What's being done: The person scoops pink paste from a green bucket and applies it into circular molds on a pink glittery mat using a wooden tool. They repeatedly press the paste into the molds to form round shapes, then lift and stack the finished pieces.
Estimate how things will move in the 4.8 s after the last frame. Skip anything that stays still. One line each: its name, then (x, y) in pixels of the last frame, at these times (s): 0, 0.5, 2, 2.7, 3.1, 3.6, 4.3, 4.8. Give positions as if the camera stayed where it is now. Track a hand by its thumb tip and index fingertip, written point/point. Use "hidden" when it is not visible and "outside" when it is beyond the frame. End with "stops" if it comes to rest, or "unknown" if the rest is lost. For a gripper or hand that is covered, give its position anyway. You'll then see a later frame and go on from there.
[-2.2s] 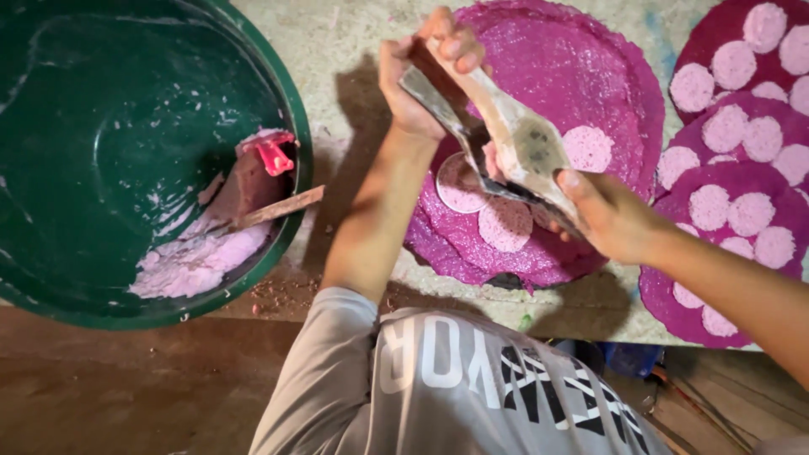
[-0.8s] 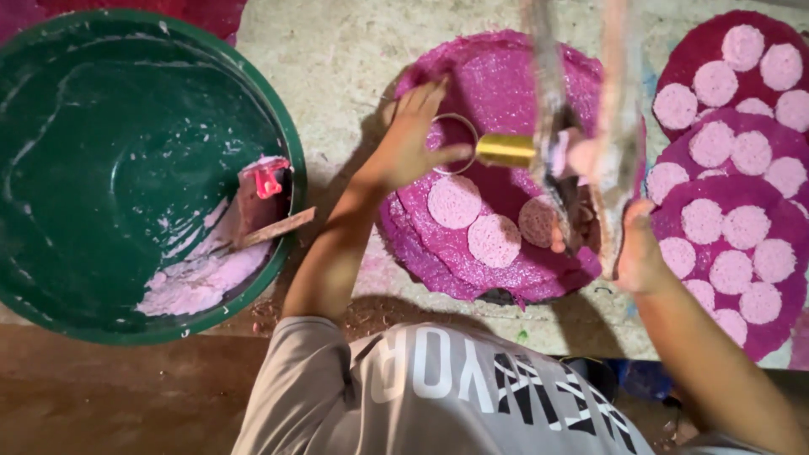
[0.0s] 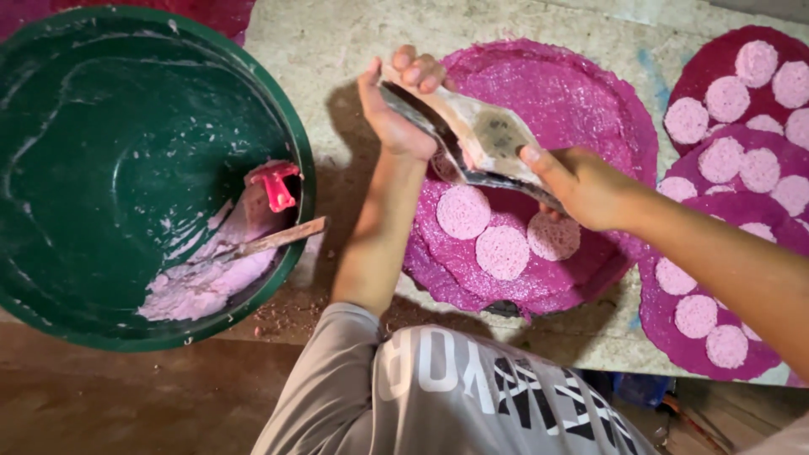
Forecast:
wooden dough press with brass nozzle: (487, 143) (471, 125) (622, 179) (728, 283) (489, 428) outside outside outside
thin ring mold: (453, 157) (453, 157) (451, 156) (518, 172) (502, 164) stops
flat wooden spatula: (268, 241) (268, 241) (268, 241) (268, 241) (268, 241) (268, 241) (268, 241) (188, 179)
left hand: (373, 63)/(398, 71) (369, 34)/(389, 51) (470, 188)/(440, 115) (526, 240)/(538, 194) (481, 414)/(513, 389) outside outside outside
right hand: (528, 151)/(532, 196) (511, 139)/(516, 169) (650, 253)/(588, 217) (721, 351)/(660, 300) outside/(590, 410) outside (24, 229)/outside (232, 218)/(251, 201)

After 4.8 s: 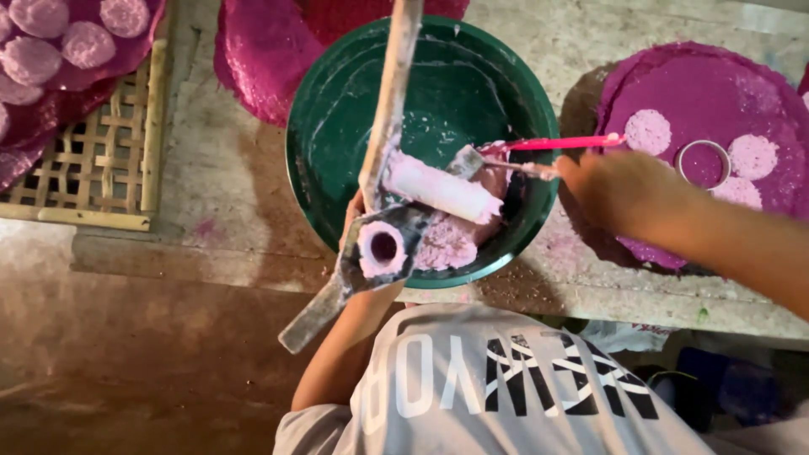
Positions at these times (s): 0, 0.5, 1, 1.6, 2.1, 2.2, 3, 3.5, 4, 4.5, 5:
wooden dough press with brass nozzle: (383, 215) (384, 222) (363, 173) (409, 189) (399, 190) (393, 196) (404, 175) (401, 185) (355, 140) (382, 121) (310, 68)
flat wooden spatula: (512, 167) (504, 220) (556, 232) (511, 208) (506, 211) (505, 203) (515, 189) (514, 197) (495, 156) (463, 137) (451, 201)
left hand: (410, 222)/(398, 194) (414, 228)/(393, 196) (378, 179)/(348, 143) (430, 211)/(423, 197) (425, 217)/(418, 182) (428, 210)/(415, 155) (422, 189)/(407, 129) (432, 198)/(413, 132) (375, 137)/(358, 108) (402, 141)/(364, 91) (342, 126)/(328, 97)
right hand: (571, 190)/(575, 180) (531, 234)/(525, 234) (618, 254)/(590, 245) (588, 246)/(568, 207) (588, 246)/(569, 213) (607, 227)/(583, 182) (579, 214)/(539, 181) (603, 222)/(566, 181) (569, 202)/(549, 148) (502, 188)/(495, 156) (493, 230)/(477, 202)

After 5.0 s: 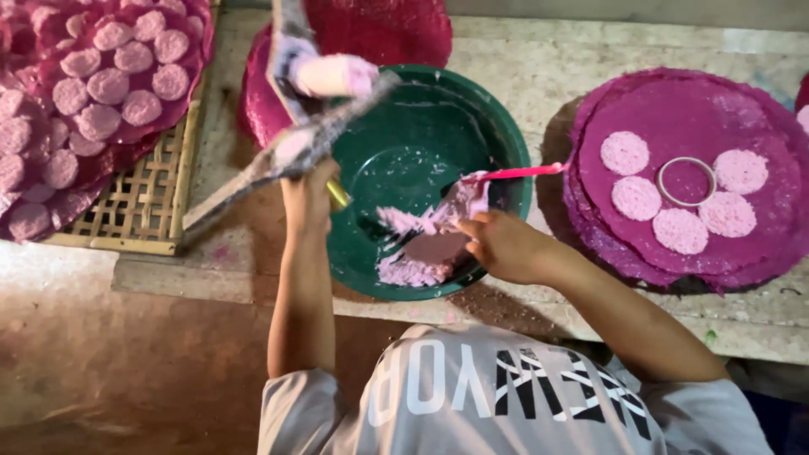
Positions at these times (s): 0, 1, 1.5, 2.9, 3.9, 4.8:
wooden dough press with brass nozzle: (307, 120) (713, 279) outside (767, 166) (759, 163) outside
thin ring mold: (686, 181) (686, 181) (686, 181) (686, 181) (686, 181) (724, 171)
flat wooden spatula: (436, 224) (535, 206) stops
left hand: (335, 164)/(323, 142) (701, 308)/(708, 272) (746, 136)/(804, 93) (658, 106)/(682, 102) (663, 98)/(683, 91) (702, 211)/(687, 150)
right hand: (474, 247)/(458, 223) (795, 308)/outside outside/(780, 265) outside (806, 178)/(799, 231) outside

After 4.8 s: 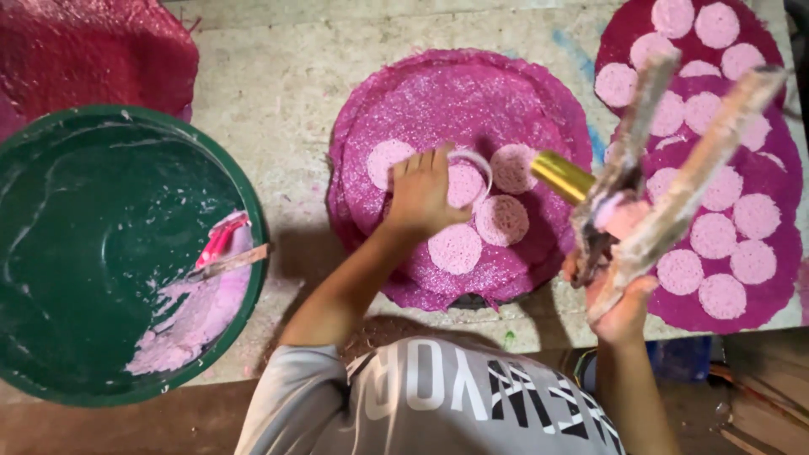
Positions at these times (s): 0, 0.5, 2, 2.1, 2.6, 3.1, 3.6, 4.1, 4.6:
wooden dough press with brass nozzle: (632, 221) (670, 248) (466, 215) (455, 195) (431, 192) (417, 180) (423, 176) (426, 182) (585, 210)
thin ring mold: (464, 177) (410, 216) (410, 216) (410, 216) (410, 216) (410, 216) (410, 216) (410, 216) (411, 210)
left hand: (469, 212)/(449, 144) (358, 114)/(366, 104) (323, 136)/(374, 131) (316, 128)/(350, 135) (316, 138)/(336, 147) (296, 118)/(321, 133) (315, 115)/(334, 126) (305, 129)/(333, 116) (411, 237)/(394, 169)
right hand: (661, 288)/(612, 216) (690, 328)/(631, 263) (522, 213)/(510, 260) (509, 191)/(516, 240) (472, 189)/(502, 236) (453, 188)/(473, 213) (463, 177)/(477, 206) (475, 200)/(480, 220) (612, 261)/(559, 246)

